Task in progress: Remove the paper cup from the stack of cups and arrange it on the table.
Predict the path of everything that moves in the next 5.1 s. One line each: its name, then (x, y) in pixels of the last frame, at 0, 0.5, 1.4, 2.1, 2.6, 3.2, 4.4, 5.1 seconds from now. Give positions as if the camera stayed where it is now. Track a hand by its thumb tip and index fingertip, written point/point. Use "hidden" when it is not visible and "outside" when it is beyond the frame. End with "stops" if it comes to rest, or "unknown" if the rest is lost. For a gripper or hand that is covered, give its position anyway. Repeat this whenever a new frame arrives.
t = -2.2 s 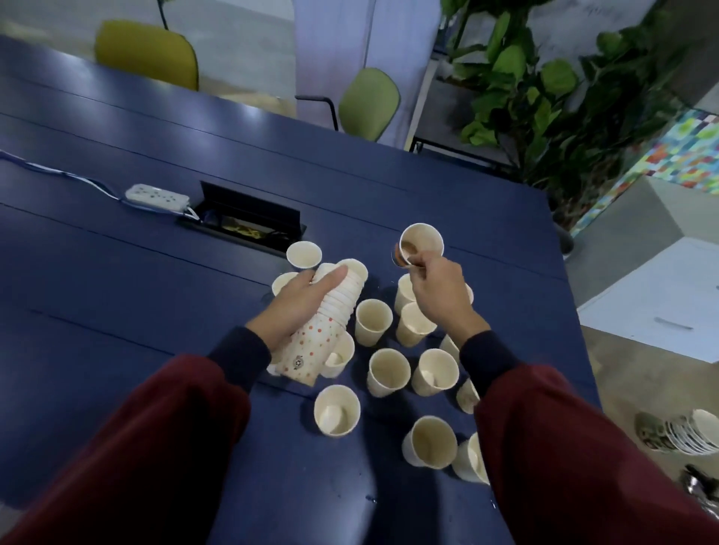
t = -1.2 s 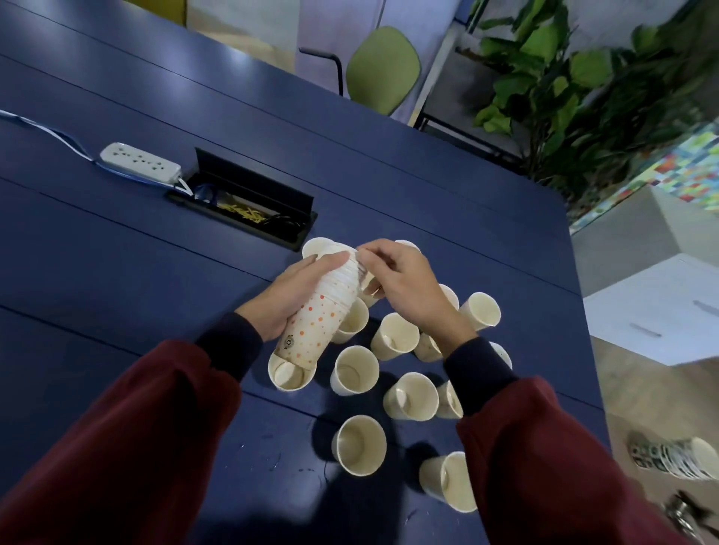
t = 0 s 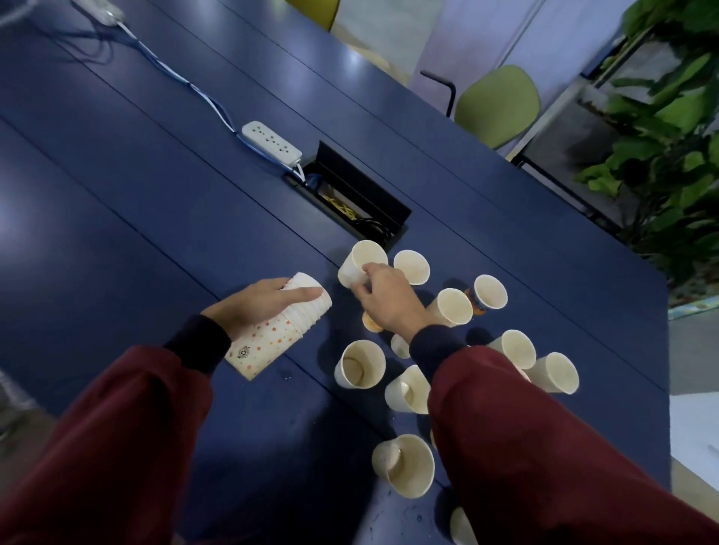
stack of polka-dot paper cups: (279, 327) (292, 328) (267, 348) (257, 343) (274, 384) (241, 437) (218, 430) (212, 466)
white paper cup: hidden hidden hidden hidden hidden (342, 360) (308, 330) (308, 330)
left hand: (322, 289)/(318, 300) (338, 294)/(338, 303) (317, 312)/(318, 318) (291, 311)/(293, 317) (327, 357)/(332, 355) (283, 395)/(285, 396) (275, 412)/(281, 410) (272, 442)/(275, 426)
right hand: (357, 284)/(363, 286) (340, 284)/(340, 308) (377, 276)/(368, 300) (333, 313)/(330, 298) (331, 336)/(337, 363) (375, 363)/(375, 391) (292, 395)/(290, 425) (380, 429)/(375, 454)

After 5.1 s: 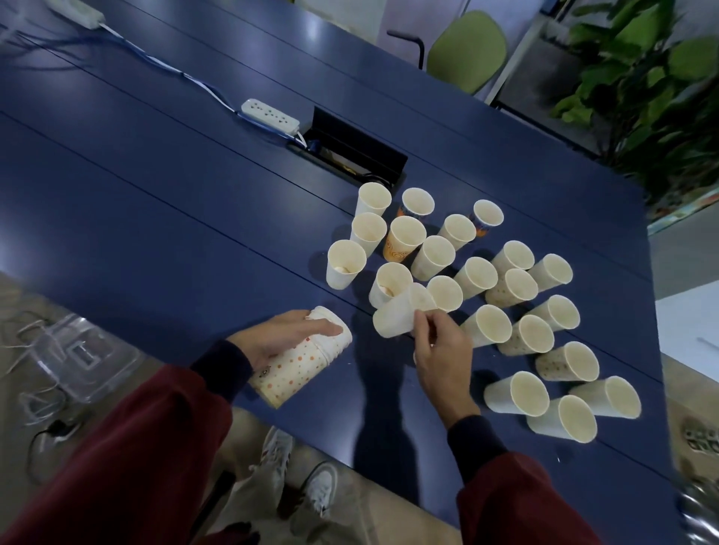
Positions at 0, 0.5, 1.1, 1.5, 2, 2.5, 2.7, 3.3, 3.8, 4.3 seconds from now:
stack of polka-dot paper cups: (300, 358) (316, 373) (327, 387) (288, 365) (263, 365) (325, 378) (360, 393) (444, 421) (488, 398) (581, 358)
white paper cup: (403, 310) (391, 340) stops
white paper cup: hidden hidden hidden hidden hidden hidden (415, 352) (505, 399) (519, 419) (534, 413)
left hand: (344, 330)/(338, 330) (363, 359)/(349, 342) (374, 386)/(363, 360) (331, 366)/(312, 338) (310, 343)/(288, 335) (372, 391)/(367, 344) (404, 413)/(393, 356) (487, 434)/(455, 388) (537, 402)/(495, 365) (629, 388)/(604, 344)
right hand: (422, 314)/(422, 332) (398, 343)/(396, 350) (374, 349)/(378, 379) (379, 298)/(377, 326) (338, 332)/(337, 321) (370, 324)/(370, 344) (447, 344)/(440, 364) (496, 412)/(488, 420) (532, 397)/(525, 393) (631, 366)/(619, 370)

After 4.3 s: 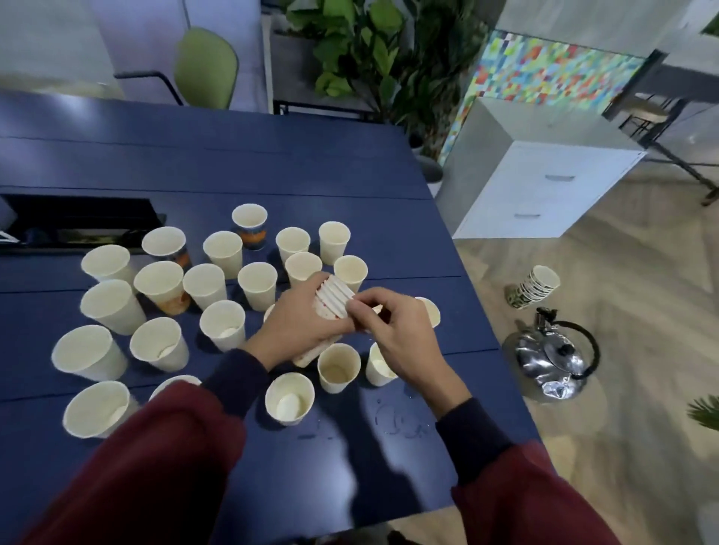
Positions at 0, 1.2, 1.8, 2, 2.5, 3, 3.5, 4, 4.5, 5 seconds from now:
stack of polka-dot paper cups: (324, 317) (369, 278) (383, 280) (383, 277) (373, 282) (369, 274) (372, 251) (382, 238) stops
white paper cup: hidden hidden hidden hidden hidden hidden (439, 213) (450, 244) (434, 260) (408, 279)
left hand: (364, 321)/(342, 291) (402, 261)/(368, 251) (410, 278)/(401, 269) (419, 276)/(399, 265) (404, 280)/(382, 264) (403, 264)/(381, 263) (417, 234)/(383, 220) (393, 243)/(379, 221) (456, 278)/(438, 235) (414, 285)/(407, 266)
right hand: (352, 303)/(348, 312) (416, 274)/(413, 273) (408, 246)/(415, 269) (407, 245)/(417, 269) (397, 226)/(411, 248) (390, 230)/(403, 250) (473, 190)/(468, 212) (483, 226)/(474, 243) (453, 237)/(454, 257) (461, 237)/(463, 261)

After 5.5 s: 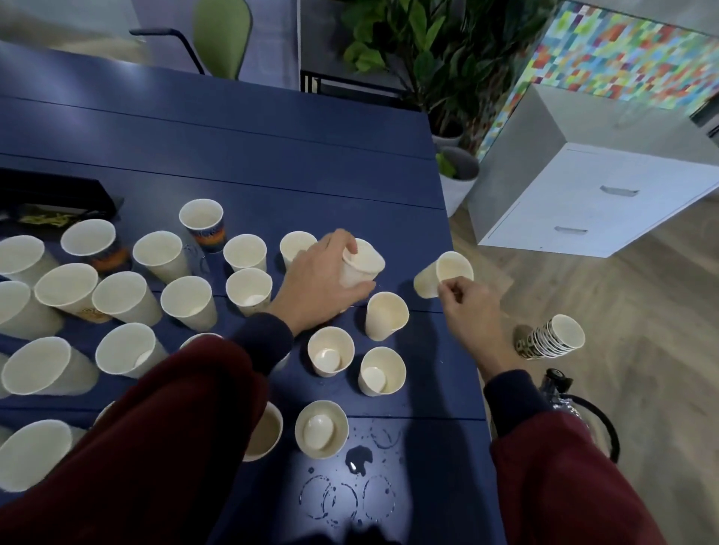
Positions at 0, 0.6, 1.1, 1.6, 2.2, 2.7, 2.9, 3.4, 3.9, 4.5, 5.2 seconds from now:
white paper cup: (359, 263) (420, 261) (403, 270) stops
white paper cup: (444, 274) (441, 309) (436, 319) stops
stack of green-patterned paper cups: (550, 338) (550, 338) (550, 338) (550, 338) (550, 338) (550, 338) (550, 338) (568, 335) (570, 366) (413, 472) (342, 495)
left hand: (372, 279)/(354, 254) (417, 278)/(406, 262) (400, 270)/(403, 252) (387, 305)/(381, 290) (459, 385)/(452, 368) (556, 363)/(541, 340) (574, 353)/(540, 331) (587, 366)/(572, 328) (618, 388)/(581, 341) (481, 505)/(458, 431) (401, 500)/(381, 457)
right hand: (445, 285)/(441, 290) (434, 315)/(435, 323) (424, 325)/(429, 333) (438, 348)/(442, 346) (499, 429)/(497, 429) (580, 374)/(579, 368) (582, 346)/(594, 342) (582, 349)/(571, 338) (591, 371)/(570, 364) (478, 436)/(442, 453) (443, 436)/(444, 444)

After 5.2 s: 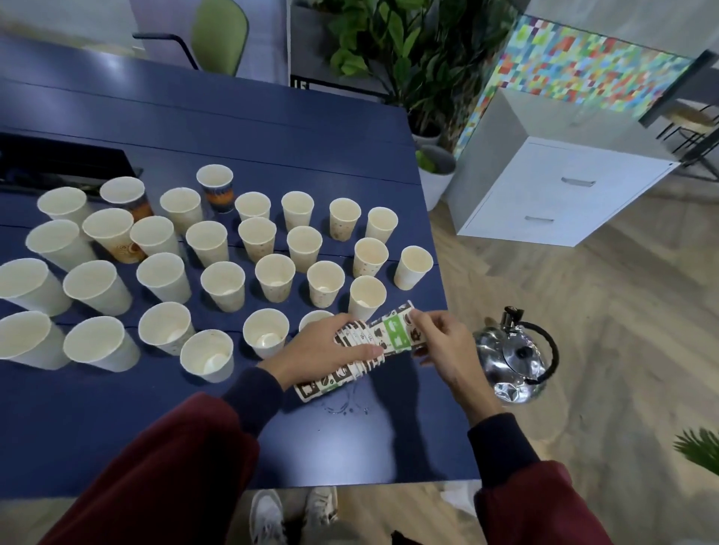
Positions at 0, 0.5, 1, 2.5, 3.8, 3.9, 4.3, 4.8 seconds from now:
stack of green-patterned paper cups: (337, 362) (330, 361) (346, 363) (301, 391) (181, 443) (181, 442) (194, 443) (207, 418)
green-patterned paper cup: (397, 330) (401, 309) stops
green-patterned paper cup: hidden hidden hidden (349, 358) (346, 376) stops
green-patterned paper cup: hidden hidden hidden hidden (242, 396) (261, 388) (284, 390) (272, 383)
left hand: (380, 350)/(366, 332) (363, 334)/(343, 335) (380, 332)/(370, 343) (345, 392)/(330, 366) (216, 431)/(206, 429) (214, 418)/(198, 431) (224, 429)/(215, 420) (240, 424)/(235, 400)
right hand: (411, 312)/(413, 325) (393, 314)/(422, 299) (388, 337)/(376, 346) (370, 356)/(365, 368) (250, 396)/(248, 420) (262, 399)/(264, 417) (257, 425)/(266, 402) (221, 410)/(225, 428)

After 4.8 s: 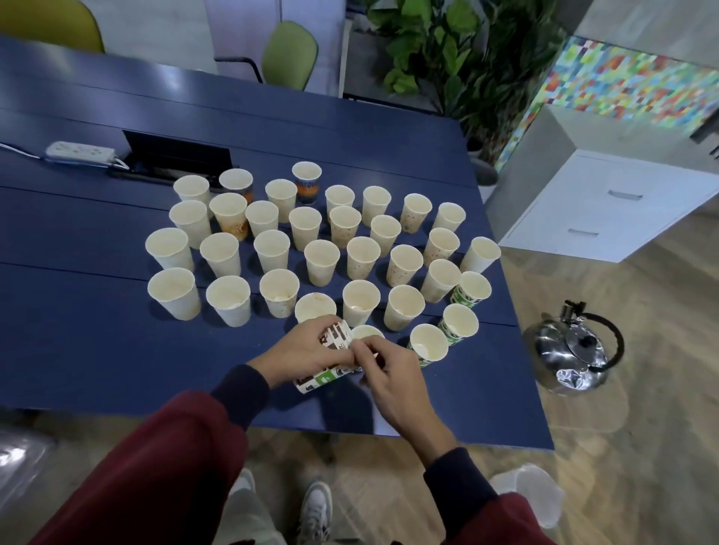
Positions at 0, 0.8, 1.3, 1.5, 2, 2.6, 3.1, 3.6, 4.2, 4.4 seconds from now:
stack of green-patterned paper cups: (325, 357) (93, 269) (36, 260) (41, 260) (51, 252) (41, 282) (61, 309) (84, 289) (106, 295) (99, 289)
green-patterned paper cup: hidden (134, 235) (133, 213) (136, 219) stops
green-patterned paper cup: hidden hidden hidden hidden hidden hidden hidden (86, 260) (160, 327) (147, 325)
left hand: (362, 357)/(352, 341) (129, 262)/(120, 257) (63, 242)/(59, 244) (66, 241)/(64, 252) (67, 238)/(85, 243) (72, 261)/(60, 271) (83, 310)/(87, 298) (102, 297)/(87, 270) (122, 300)/(107, 272) (116, 284)/(101, 264)
right hand: (357, 337)/(352, 358) (114, 220)/(122, 241) (104, 221)/(108, 223) (102, 225)/(114, 226) (61, 221)/(74, 241) (88, 268)/(94, 259) (67, 279)/(82, 295) (101, 272)/(113, 280) (167, 357)/(173, 343) (174, 351)/(183, 336)

